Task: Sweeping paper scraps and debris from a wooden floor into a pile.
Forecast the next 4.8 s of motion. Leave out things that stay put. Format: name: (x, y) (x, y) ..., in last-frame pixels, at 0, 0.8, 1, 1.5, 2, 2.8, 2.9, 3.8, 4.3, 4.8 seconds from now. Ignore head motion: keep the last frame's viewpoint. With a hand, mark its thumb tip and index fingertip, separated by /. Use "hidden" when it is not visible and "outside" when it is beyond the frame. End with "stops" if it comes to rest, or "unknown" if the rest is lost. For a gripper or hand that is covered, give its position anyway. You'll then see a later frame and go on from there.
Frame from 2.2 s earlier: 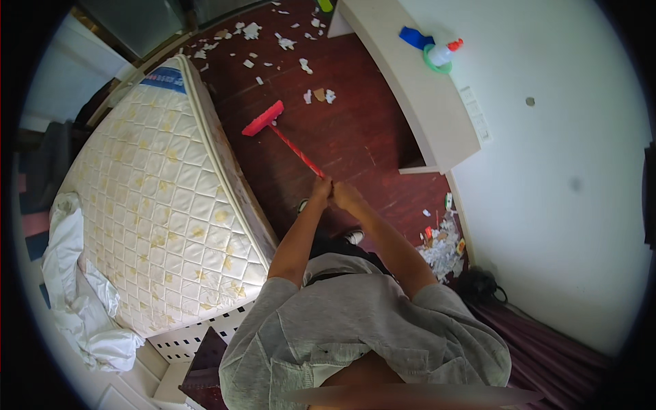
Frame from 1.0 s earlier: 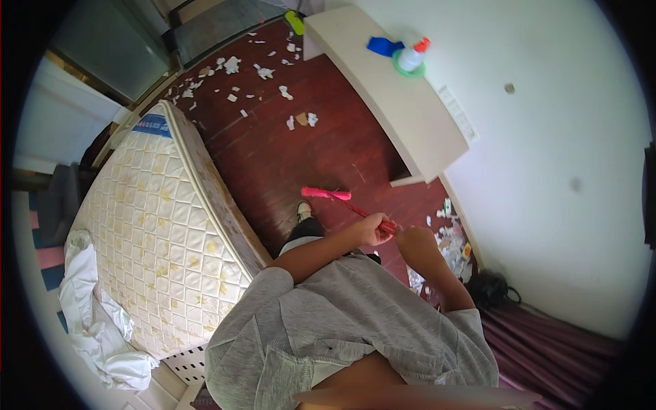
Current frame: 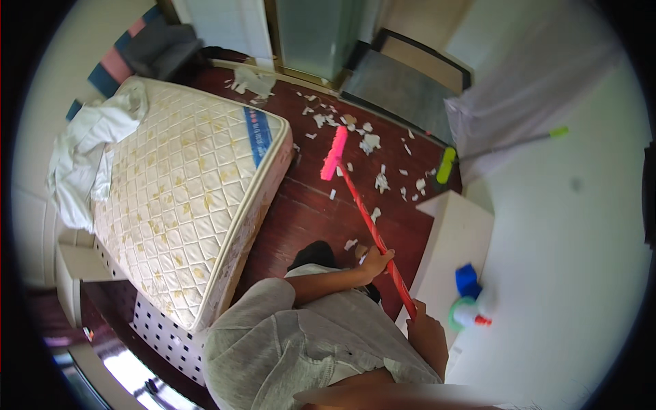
red broom: (351, 187) (307, 77) (301, 73) (267, 51) (238, 38) (198, 59) (200, 59) (215, 47) (242, 47) (212, 56)
pile of white paper and scraps: (253, 83) (253, 83) (253, 83) (253, 83) (253, 83) (253, 83) (253, 83) (253, 83) (257, 74) (250, 50)
left hand: (392, 249)/(388, 256) (365, 115)/(353, 119) (356, 98)/(350, 102) (316, 58)/(309, 65) (274, 38)/(273, 42) (233, 69)/(234, 71) (232, 69)/(234, 71) (225, 64)/(228, 64) (222, 62)/(225, 62) (230, 57)/(233, 57)
right hand: (409, 322)/(420, 303) (390, 127)/(390, 123) (379, 95)/(377, 92) (337, 49)/(336, 47) (288, 30)/(284, 29) (221, 57)/(221, 59) (232, 54)/(229, 55) (256, 32)/(254, 35) (287, 32)/(282, 34) (251, 42)/(245, 44)

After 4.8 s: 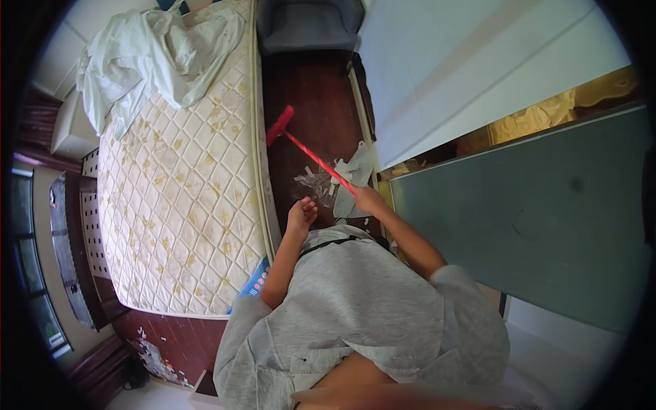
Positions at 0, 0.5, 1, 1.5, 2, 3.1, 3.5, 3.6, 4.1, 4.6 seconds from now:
red broom: (303, 149) (335, 186) (357, 162) (353, 210) (340, 236) (343, 294) (357, 266) (363, 256) (362, 273) (363, 253)
pile of white paper and scraps: (351, 179) (351, 179) (351, 179) (355, 217) (368, 275) (368, 275) (368, 275) (368, 275) (355, 294) (357, 262)
left hand: (306, 201)/(311, 200) (341, 215)/(341, 219) (367, 218)/(364, 213) (370, 265)/(369, 269) (368, 272)/(368, 275) (378, 325)/(380, 329) (387, 312)/(387, 314) (385, 302)/(386, 305) (380, 329)/(381, 330) (370, 301)/(365, 299)
right hand: (358, 197)/(353, 185) (370, 236)/(369, 226) (365, 234)/(368, 225) (371, 290)/(373, 278) (372, 301)/(375, 287) (378, 354)/(380, 345) (385, 340)/(389, 328) (381, 331)/(385, 320) (374, 354)/(378, 342) (364, 326)/(368, 317)

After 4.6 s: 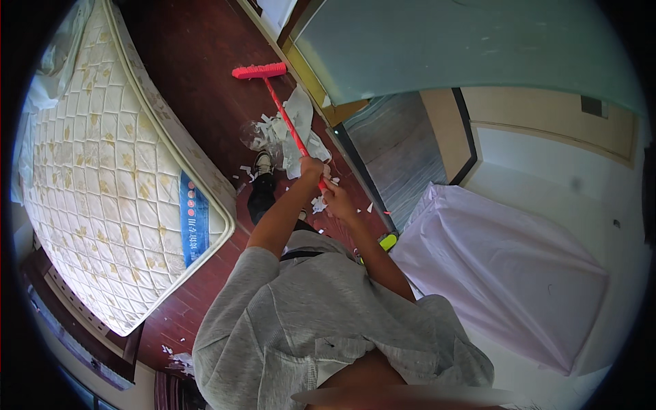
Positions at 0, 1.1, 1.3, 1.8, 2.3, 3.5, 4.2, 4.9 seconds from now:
red broom: (280, 107) (349, 181) (345, 191) (336, 191) (337, 201) (334, 230) (288, 225) (308, 230)
pile of white paper and scraps: (295, 133) (295, 133) (295, 133) (295, 133) (295, 133) (355, 220) (302, 172) (302, 172)
left hand: (319, 161)/(312, 163) (349, 222)/(351, 223) (349, 235)/(351, 236) (341, 233)/(343, 234) (343, 245)/(342, 247) (346, 260)/(345, 262) (308, 244)/(310, 252) (331, 259)/(333, 267)
right hand: (325, 192)/(325, 179) (365, 264)/(364, 250) (361, 273)/(357, 261) (353, 268)/(351, 255) (359, 285)/(353, 279) (362, 301)/(363, 288) (334, 290)/(333, 281) (359, 309)/(356, 295)

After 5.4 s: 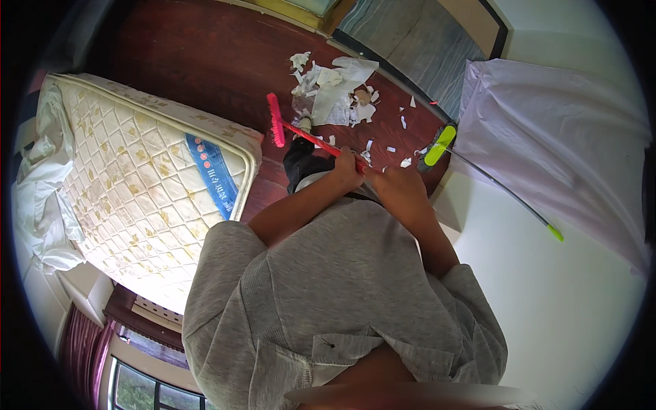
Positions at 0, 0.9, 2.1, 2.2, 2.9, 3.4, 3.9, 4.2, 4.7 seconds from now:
red broom: (303, 134) (363, 99) (447, 150) (455, 153) (461, 171) (457, 151) (433, 185) (444, 188) (429, 168)
left hand: (354, 151)/(357, 156) (392, 141)/(394, 148) (423, 204)/(421, 206) (425, 206)/(423, 210) (427, 219)/(423, 225) (409, 184)/(409, 186) (409, 196)/(410, 198) (404, 194)/(406, 197) (411, 214)/(402, 219)
right hand: (380, 182)/(378, 175) (414, 191)/(414, 176) (427, 227)/(427, 217) (432, 216)/(430, 208) (433, 238)/(436, 228) (440, 212)/(439, 205) (403, 266)/(403, 258) (407, 241)/(408, 236) (401, 244)/(400, 238)

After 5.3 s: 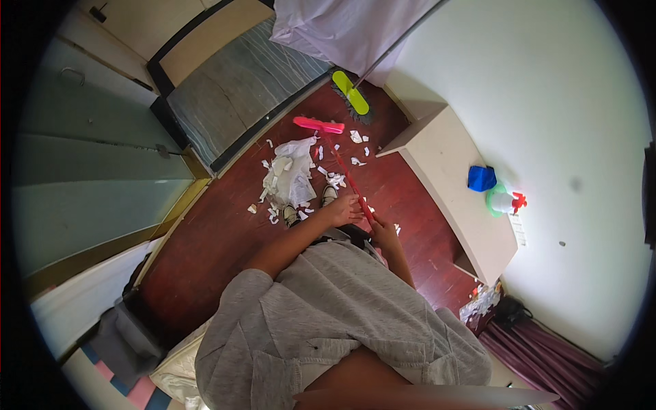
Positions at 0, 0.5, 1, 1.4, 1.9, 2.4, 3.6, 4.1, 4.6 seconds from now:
red broom: (334, 153) (361, 122) (331, 143) (352, 139) (372, 168) (383, 152) (360, 150) (303, 166) (241, 213)
left hand: (359, 196)/(365, 202) (367, 181)/(372, 181) (362, 186)/(365, 189) (373, 196)/(377, 198) (376, 204)/(378, 208) (379, 195)/(382, 202) (362, 185)/(363, 185) (338, 198)/(342, 201) (281, 220)/(282, 220)
right hand: (373, 220)/(372, 212) (382, 186)/(380, 180) (381, 204)/(375, 197) (385, 221)/(383, 211) (380, 227)/(378, 211) (377, 216)/(379, 204) (359, 200)/(359, 199) (348, 225)/(342, 206) (288, 241)/(279, 226)

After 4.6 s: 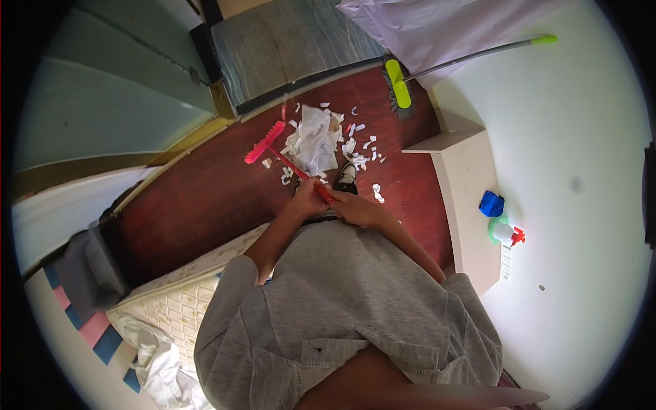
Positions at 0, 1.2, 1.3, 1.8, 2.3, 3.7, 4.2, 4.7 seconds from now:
red broom: (286, 162) (272, 143) (276, 145) (316, 152) (343, 144) (313, 208) (328, 177) (348, 186)
pile of white paper and scraps: (315, 140) (315, 140) (315, 140) (333, 145) (333, 149) (324, 163) (349, 175) (349, 175)
left hand: (322, 181)/(324, 182) (313, 165)/(314, 167) (327, 172)/(327, 174) (377, 201)/(377, 200) (379, 204)/(381, 206) (357, 255)/(357, 257) (361, 246)/(362, 246) (374, 245)/(376, 249)
right hand: (336, 204)/(327, 186) (319, 195)/(317, 178) (329, 202)/(328, 183) (382, 235)/(379, 215) (375, 239)/(377, 222) (358, 280)/(363, 280) (359, 263)/(360, 257) (375, 248)/(374, 246)

